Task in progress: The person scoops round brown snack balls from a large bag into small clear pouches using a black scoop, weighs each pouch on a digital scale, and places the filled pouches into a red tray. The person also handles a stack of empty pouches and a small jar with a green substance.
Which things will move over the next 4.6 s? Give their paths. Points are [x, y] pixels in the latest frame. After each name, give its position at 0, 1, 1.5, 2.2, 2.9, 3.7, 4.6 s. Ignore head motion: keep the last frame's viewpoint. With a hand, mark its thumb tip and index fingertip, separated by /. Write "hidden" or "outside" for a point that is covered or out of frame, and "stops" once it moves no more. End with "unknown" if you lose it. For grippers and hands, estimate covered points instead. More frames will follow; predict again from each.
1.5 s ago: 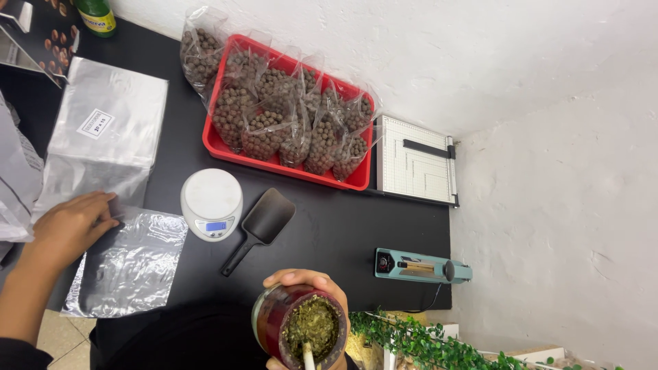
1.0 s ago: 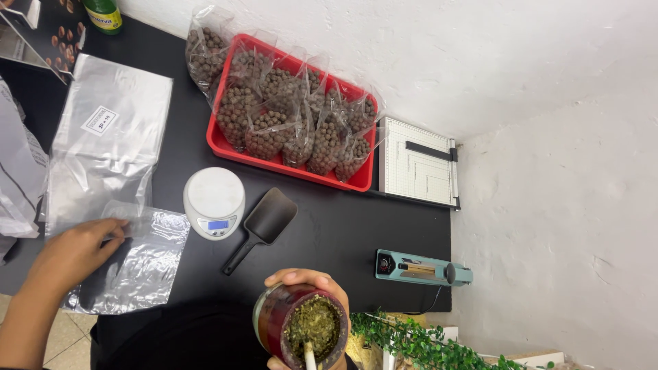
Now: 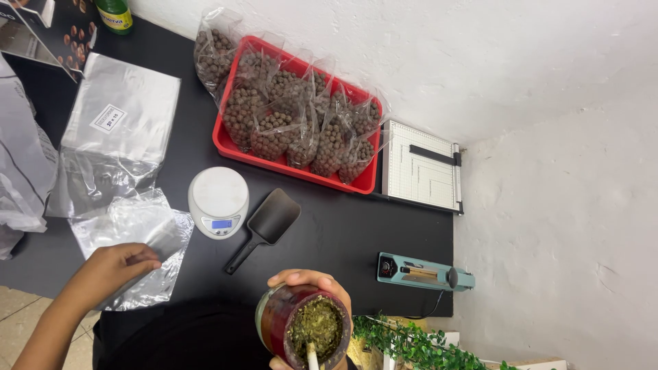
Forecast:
loose bunch of clear pouches: [134, 249] [141, 254] [141, 254] [139, 250] [136, 249] [153, 257] [153, 257]
left hand: [158, 265]/[159, 264] [129, 237]/[130, 241] [127, 235]/[118, 241] [173, 278]/[176, 276] [180, 280]/[171, 284] [143, 202]/[124, 177] [153, 178]/[134, 147]

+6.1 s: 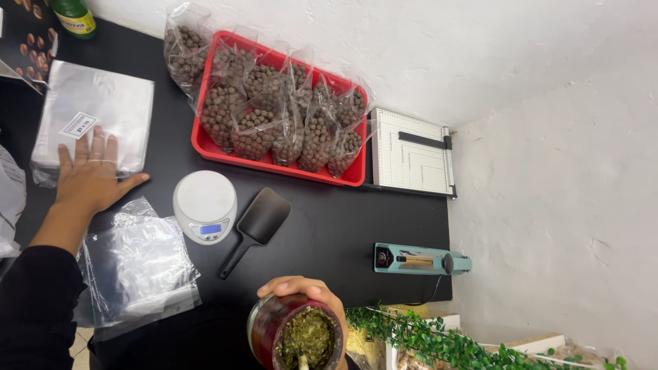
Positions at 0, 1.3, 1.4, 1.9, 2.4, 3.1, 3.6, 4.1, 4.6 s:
maroon mate cup with green herbs and straw: [300, 334] [294, 322] [294, 321] [280, 320] [282, 320] [285, 319] [295, 318] [293, 322] [287, 322]
loose bunch of clear pouches: [139, 267] [139, 267] [139, 267] [135, 260] [137, 264] [136, 262] [101, 169] [98, 136] [107, 131]
left hand: [148, 173]/[111, 134] [122, 198]/[104, 176] [124, 212]/[100, 189] [138, 261]/[81, 231] [115, 263]/[75, 221] [106, 265]/[107, 253] [78, 177]/[81, 167] [54, 164]/[29, 151] [79, 192]/[68, 175]
right hand: [332, 350]/[313, 290] [262, 361]/[306, 276] [262, 361]/[306, 276] [248, 360]/[293, 275] [250, 359]/[295, 274] [253, 357]/[297, 273] [262, 360]/[308, 276] [263, 363]/[307, 278] [256, 366]/[300, 279]

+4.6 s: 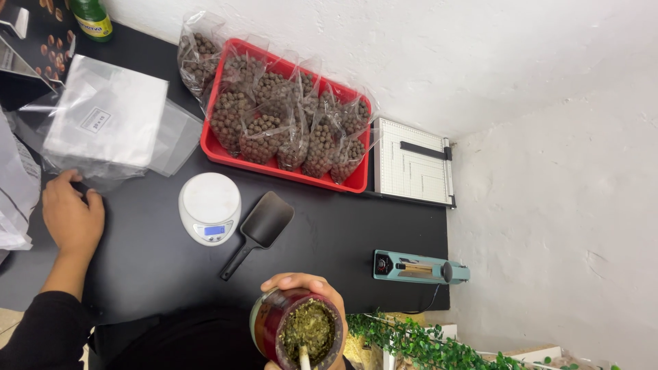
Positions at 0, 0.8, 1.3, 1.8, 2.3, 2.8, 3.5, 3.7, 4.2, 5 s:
maroon mate cup with green herbs and straw: [300, 328] [299, 337] [297, 334] [296, 326] [291, 326] [293, 331] [295, 331] [295, 323] [297, 322] [256, 353]
left hand: [87, 192]/[77, 175] [93, 188]/[86, 187] [93, 189]/[86, 187] [94, 188]/[87, 186] [96, 187]/[89, 186] [94, 184]/[89, 185] [92, 182]/[88, 185] [96, 181]/[90, 185] [104, 189]/[92, 190] [126, 192]/[106, 190]
right hand: outside/[313, 285] [314, 349]/[310, 292] [312, 353]/[307, 288] [299, 355]/[307, 279] [279, 366]/[300, 278] [305, 354]/[303, 285] [304, 353]/[306, 281] [267, 364]/[306, 274] [268, 358]/[308, 274] outside/[267, 297]

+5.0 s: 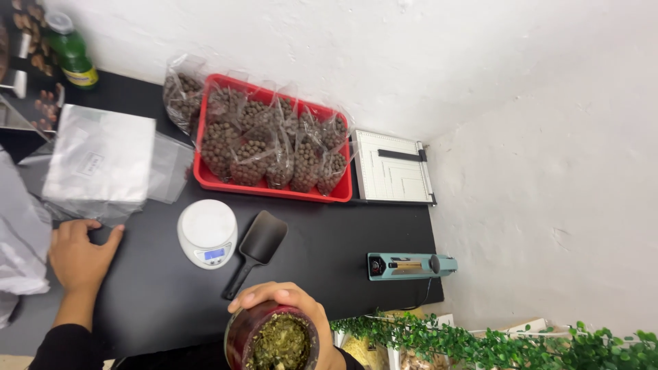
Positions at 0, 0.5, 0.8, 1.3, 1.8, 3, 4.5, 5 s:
maroon mate cup with green herbs and straw: [275, 339] outside outside outside outside hidden hidden hidden
left hand: [120, 227]/[98, 227] [96, 310]/[97, 300] outside outside outside unknown
right hand: [294, 368]/[278, 293] outside outside outside outside unknown

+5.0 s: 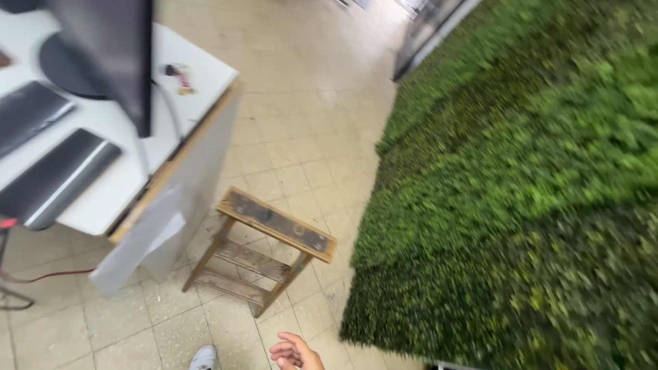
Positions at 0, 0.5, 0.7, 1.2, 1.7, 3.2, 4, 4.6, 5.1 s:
right hand: [277, 359]/[279, 336] outside outside outside outside outside outside outside outside

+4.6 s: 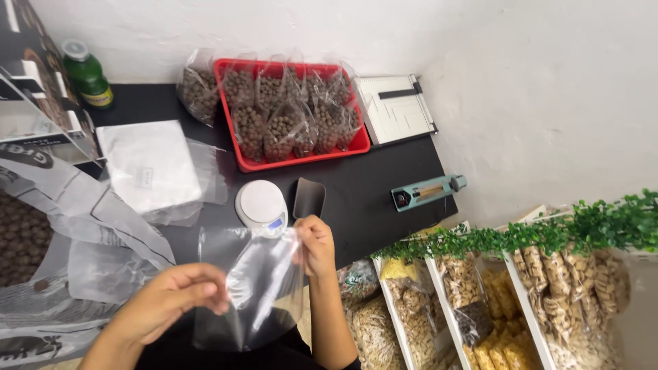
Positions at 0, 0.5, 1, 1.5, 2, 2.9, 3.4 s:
single clear plastic pouch: [250, 286] [226, 261] [220, 287] [215, 287] [217, 272] [232, 263] [227, 266]
left hand: [216, 290]/[228, 287] [198, 273]/[184, 293] [232, 287]/[208, 292] [195, 274]/[169, 291] [219, 298]/[192, 290] [203, 289]/[210, 275] [200, 265]/[198, 260]
right hand: [301, 228]/[301, 236] [277, 259]/[281, 240] [227, 287]/[232, 281] [230, 292]/[232, 275] [246, 258]/[245, 255] [259, 242]/[254, 237] [235, 256]/[255, 246]

